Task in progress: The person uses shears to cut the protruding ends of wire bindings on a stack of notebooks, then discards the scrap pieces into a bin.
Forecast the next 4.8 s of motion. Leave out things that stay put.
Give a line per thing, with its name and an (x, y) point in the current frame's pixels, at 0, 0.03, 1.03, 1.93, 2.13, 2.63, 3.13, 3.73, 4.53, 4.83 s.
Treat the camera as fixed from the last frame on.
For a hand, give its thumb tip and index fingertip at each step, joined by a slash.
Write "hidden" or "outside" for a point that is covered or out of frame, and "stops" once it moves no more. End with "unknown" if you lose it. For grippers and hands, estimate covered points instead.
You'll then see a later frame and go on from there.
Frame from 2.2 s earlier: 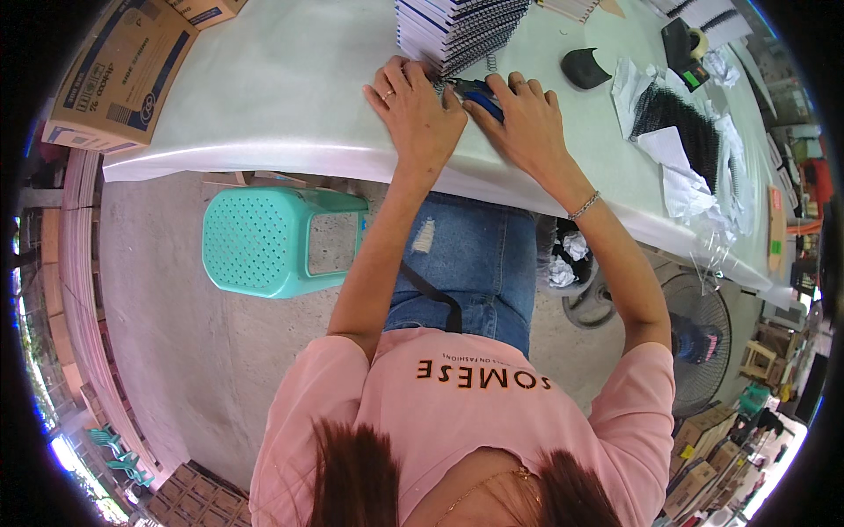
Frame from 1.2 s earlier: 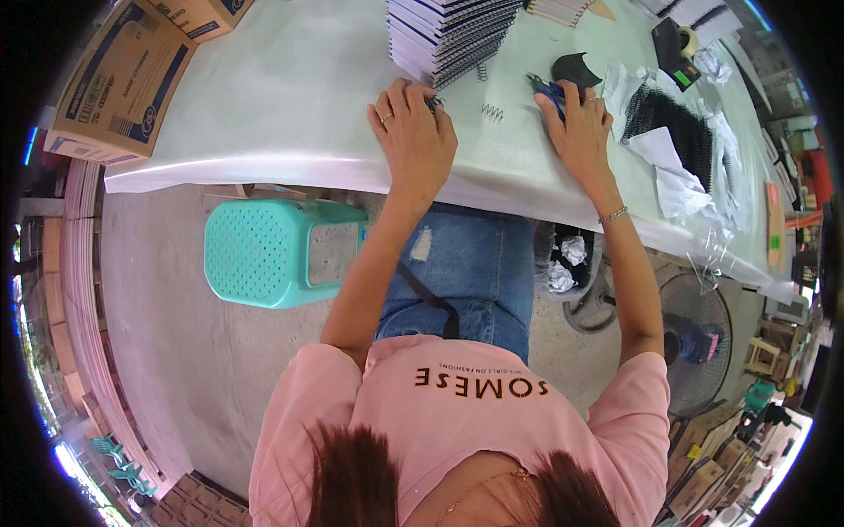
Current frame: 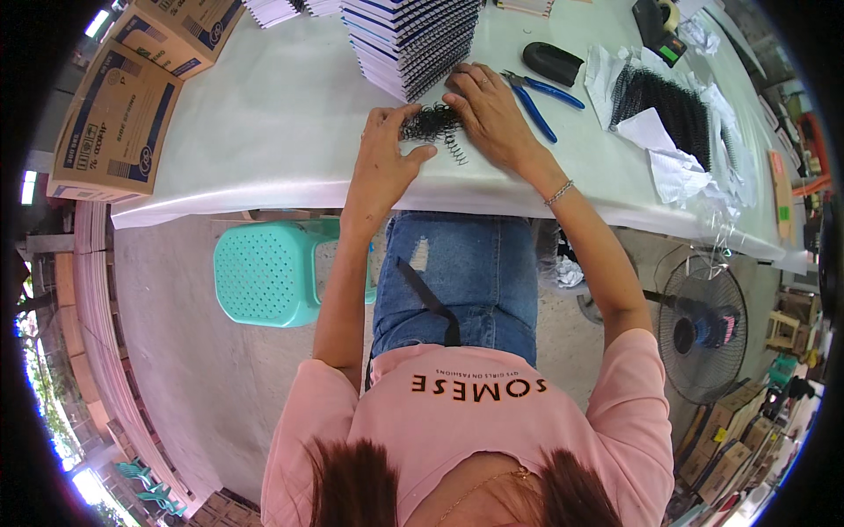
blue-handled wire cutters: (537, 97) (537, 97) (537, 97) (537, 97) (537, 97) (537, 97) (537, 97) (538, 103) outside outside
bunch of black wire coil scraps: (430, 125) (430, 125) hidden (541, 113) (558, 134) (589, 253) hidden hidden hidden hidden
left hand: (430, 150)/(414, 106) (431, 150)/(416, 107) (414, 122)/(416, 109) (505, 143)/(500, 121) (515, 130)/(514, 114) (585, 215)/(597, 200) (535, 195)/(549, 183) outside outside outside
right hand: (446, 102)/(449, 76) (444, 106)/(447, 78) (460, 109)/(463, 99) (567, 87)/(542, 79) (579, 109)/(559, 99) (608, 238)/(595, 230) (628, 238)/(629, 239) (529, 130)/(557, 86) outside outside

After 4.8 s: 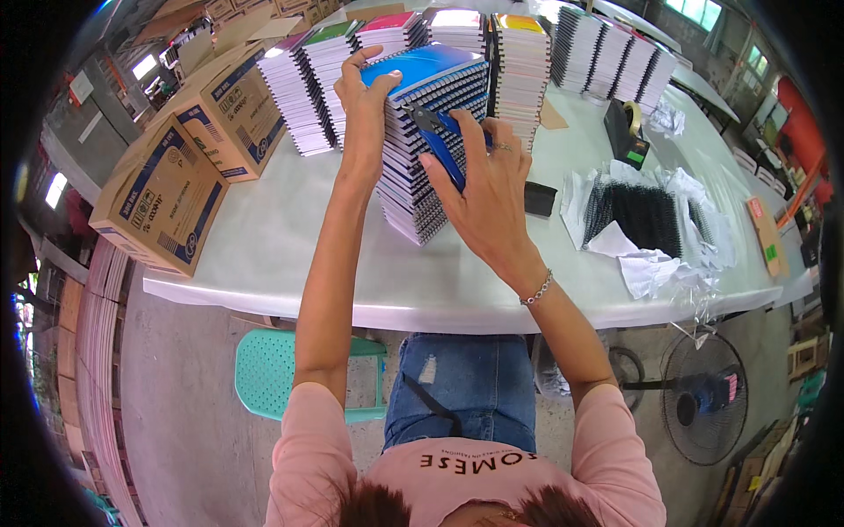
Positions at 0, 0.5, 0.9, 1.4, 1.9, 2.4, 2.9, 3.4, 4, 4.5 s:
blue-handled wire cutters: (439, 136) (445, 140) (439, 148) (456, 147) (445, 150) (430, 150) (443, 161) (450, 149) (434, 151) (444, 161)
left hand: (395, 72)/(375, 51) (396, 74)/(375, 50) (394, 73)/(376, 51) (391, 70)/(382, 59) (371, 72)/(405, 70) (365, 77)/(401, 72) (369, 76)/(407, 72) stops
right hand: (426, 164)/(460, 116) (429, 165)/(460, 118) (428, 153)/(437, 143) (445, 160)/(457, 139) (435, 175)/(463, 128) (423, 172)/(451, 131) (447, 140)/(433, 174) (441, 174)/(467, 131) (441, 164)/(436, 167) (434, 182)/(458, 140)

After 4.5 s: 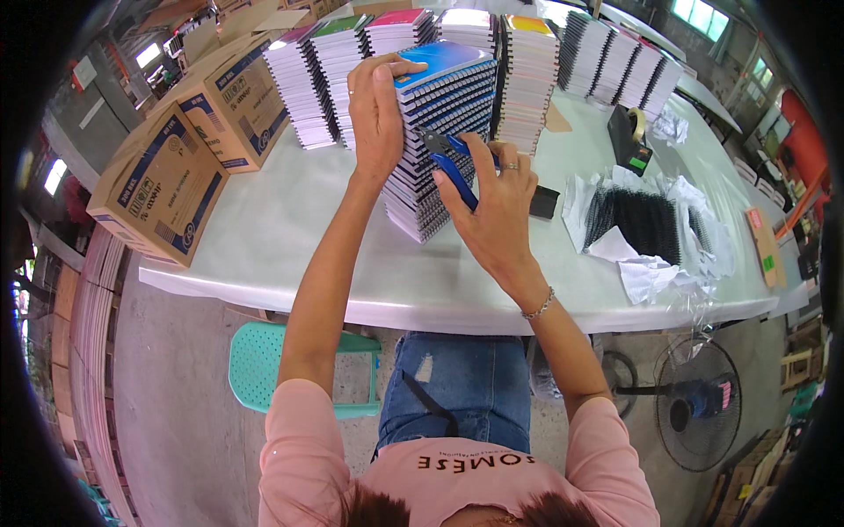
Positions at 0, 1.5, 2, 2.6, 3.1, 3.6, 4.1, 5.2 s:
blue-handled wire cutters: (450, 158) (445, 186) (452, 176) (454, 179) (447, 193) stops
right hand: (439, 179)/(464, 138) (447, 173)/(436, 186) (441, 196)/(468, 156) (443, 199)/(468, 160) (449, 179)/(433, 195) (436, 206)/(462, 168) stops

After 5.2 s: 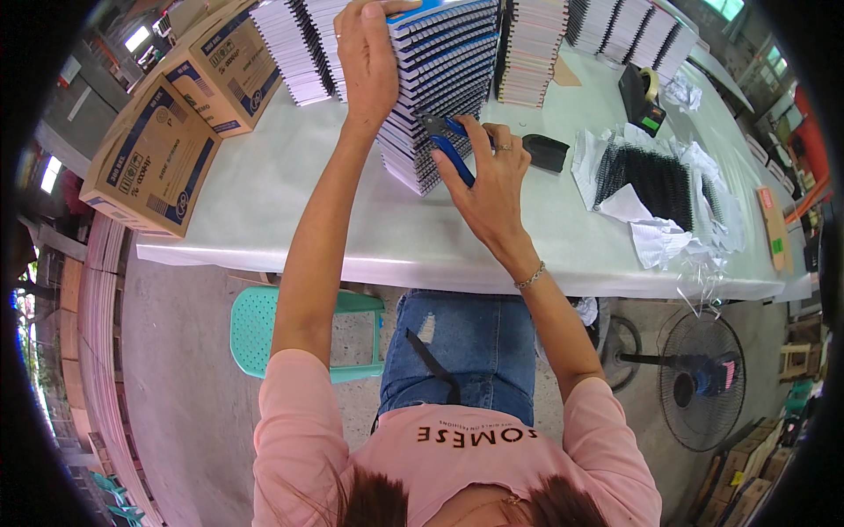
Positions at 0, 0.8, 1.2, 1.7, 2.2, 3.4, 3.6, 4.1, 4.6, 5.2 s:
right hand: (435, 159)/(461, 119) (435, 164)/(462, 124) (431, 162)/(457, 124) (437, 163)/(463, 127) (439, 161)/(464, 124) (434, 163)/(461, 129) (429, 164)/(457, 129) (426, 166)/(455, 130) (423, 159)/(447, 136) (447, 168)/(472, 130)

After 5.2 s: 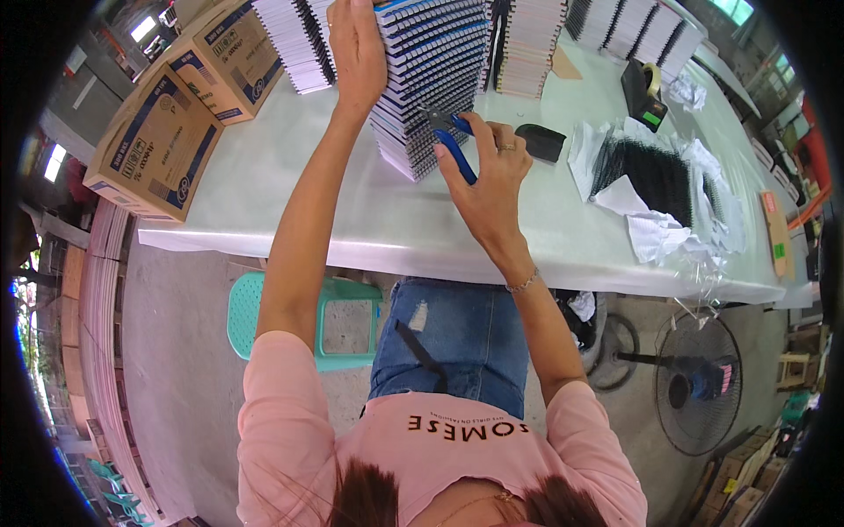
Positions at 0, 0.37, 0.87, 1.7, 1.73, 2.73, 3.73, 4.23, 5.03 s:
blue-handled wire cutters: (450, 133) (437, 133) (448, 140) (442, 142) (443, 143) (443, 149) (436, 158) stops
right hand: (437, 154)/(464, 117) (427, 152)/(453, 115) (435, 159)/(461, 125) (429, 159)/(450, 126) (431, 160)/(453, 125) (432, 165)/(455, 131) (425, 174)/(448, 143) (416, 175)/(441, 143) (418, 178)/(441, 147)

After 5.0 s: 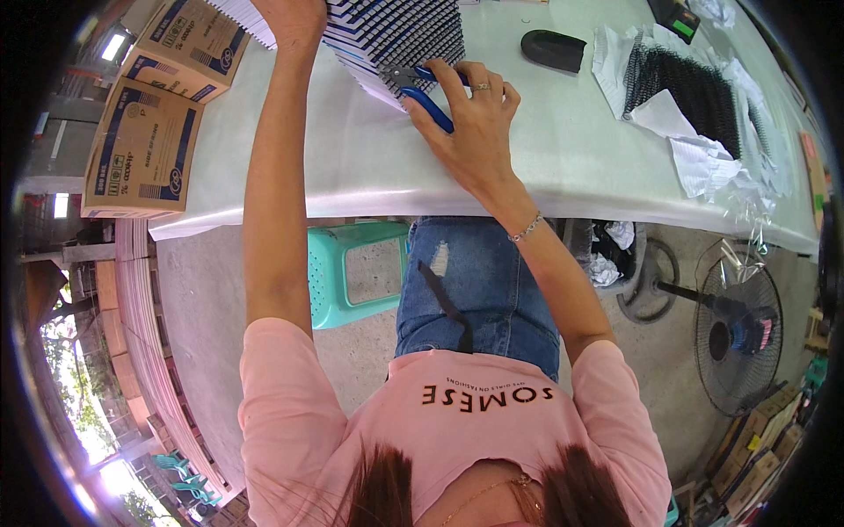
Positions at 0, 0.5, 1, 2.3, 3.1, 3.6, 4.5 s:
blue-handled wire cutters: (421, 88) (427, 90) (421, 121) (433, 101) (430, 106) (436, 111) (440, 114)
right hand: (408, 109)/(429, 68) (414, 106)/(435, 72) (411, 98)/(410, 112) (417, 115)/(434, 81) (416, 121)/(433, 99) (422, 124)/(443, 92) (425, 127)/(444, 95)

